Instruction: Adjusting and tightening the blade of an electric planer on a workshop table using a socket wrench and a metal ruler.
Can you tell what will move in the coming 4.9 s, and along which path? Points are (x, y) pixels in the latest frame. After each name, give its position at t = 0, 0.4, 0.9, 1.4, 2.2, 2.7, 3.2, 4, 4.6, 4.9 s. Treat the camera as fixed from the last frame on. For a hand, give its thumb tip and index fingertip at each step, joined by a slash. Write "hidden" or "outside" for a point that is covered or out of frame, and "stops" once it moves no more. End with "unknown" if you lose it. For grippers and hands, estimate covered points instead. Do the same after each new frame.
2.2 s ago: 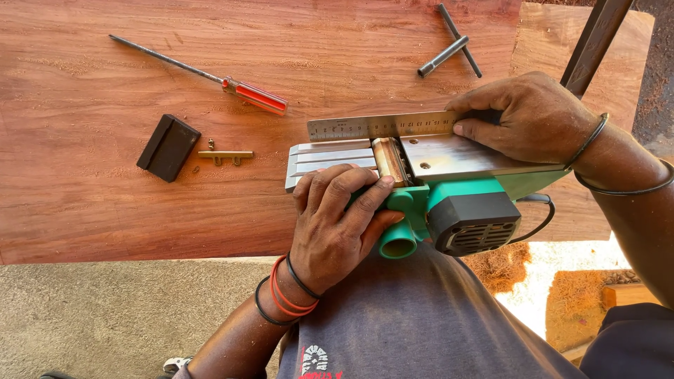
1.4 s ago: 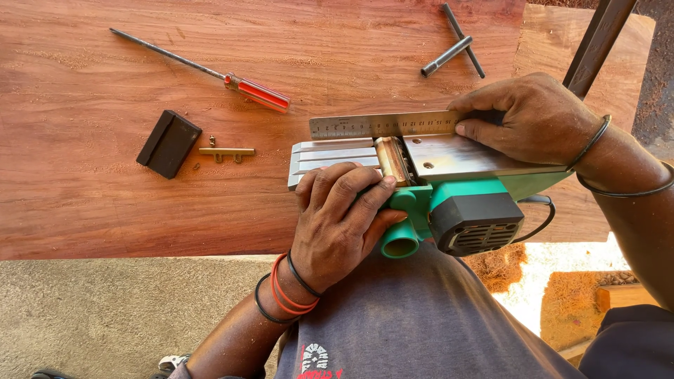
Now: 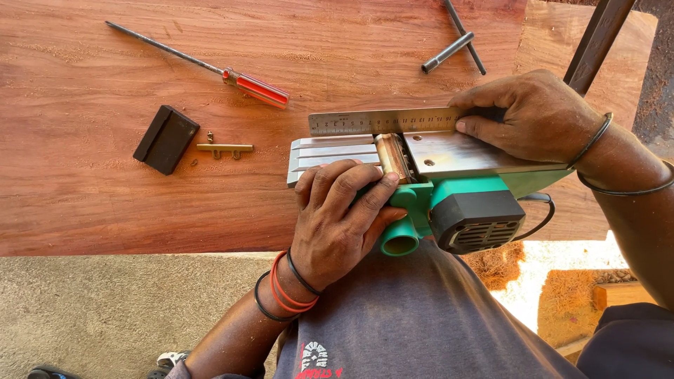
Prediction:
metal try square ruler with dark handle: (432, 119) (432, 119) (432, 119) (433, 120) (432, 121) (450, 133) (460, 144) (451, 149) stops
left hand: (399, 214)/(396, 177) (401, 214)/(396, 177) (401, 214)/(396, 178) (385, 218)/(375, 162) (384, 210)/(380, 164) (387, 204)/(383, 173) (381, 206)/(380, 175) (376, 202)/(376, 172) stops
right hand: (464, 129)/(457, 107) (464, 130)/(456, 107) (463, 128)/(456, 107) (464, 130)/(456, 108) (463, 131)/(455, 110) (488, 144)/(480, 122) (500, 159)/(491, 130) (487, 161)/(477, 132) stops

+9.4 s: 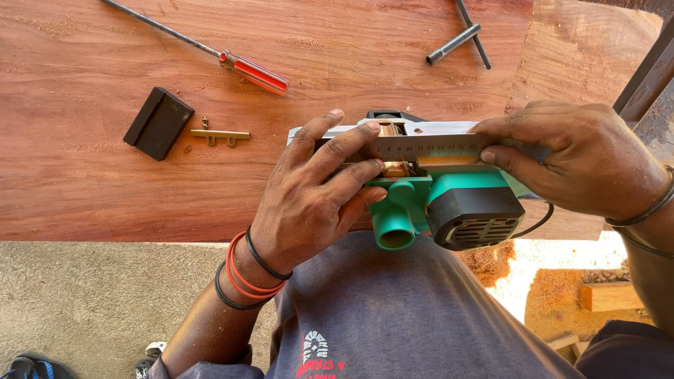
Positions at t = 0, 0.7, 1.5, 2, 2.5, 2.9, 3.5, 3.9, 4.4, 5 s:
metal try square ruler with dark handle: (455, 146) (455, 147) (456, 144) (456, 145) (456, 145) (455, 145) (456, 145) (448, 117) (443, 118) (444, 120)
green electric planer: (427, 177) (426, 178) (428, 177) (429, 176) (430, 175) (430, 175) (431, 175) (436, 180) stops
left hand: (380, 196)/(377, 166) (380, 196)/(377, 166) (380, 195)/(379, 165) (380, 198)/(380, 167) (381, 197)/(380, 165) (381, 197)/(380, 165) (384, 196)/(381, 164) (384, 197)/(394, 178) (388, 200)/(399, 171) (411, 203)/(421, 178)
right hand: (488, 160)/(481, 132) (489, 161)/(480, 135) (491, 160)/(484, 132) (489, 160)/(481, 129) (488, 159)/(478, 129) (490, 159)/(480, 130) (490, 157)/(480, 126) (482, 126)/(475, 106) (478, 127)/(470, 107) (476, 128)/(468, 108)

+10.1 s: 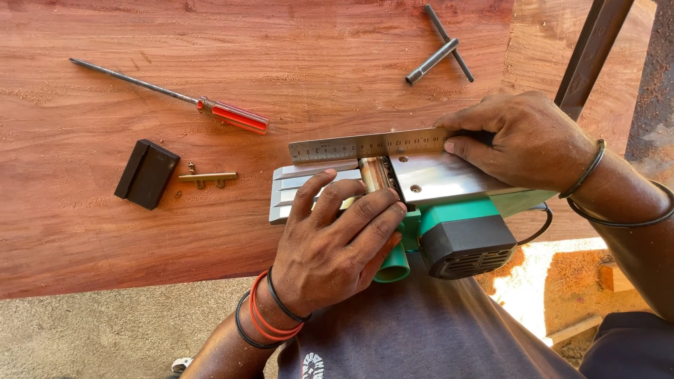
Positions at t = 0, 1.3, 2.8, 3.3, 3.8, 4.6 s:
metal try square ruler with dark handle: (420, 140) (445, 151) (436, 170) stops
left hand: (395, 233)/(399, 208) (394, 231)/(377, 205) (379, 236)/(370, 205) stops
right hand: (450, 150)/(446, 130) (481, 164)/(468, 138) (471, 182)/(461, 153) stops

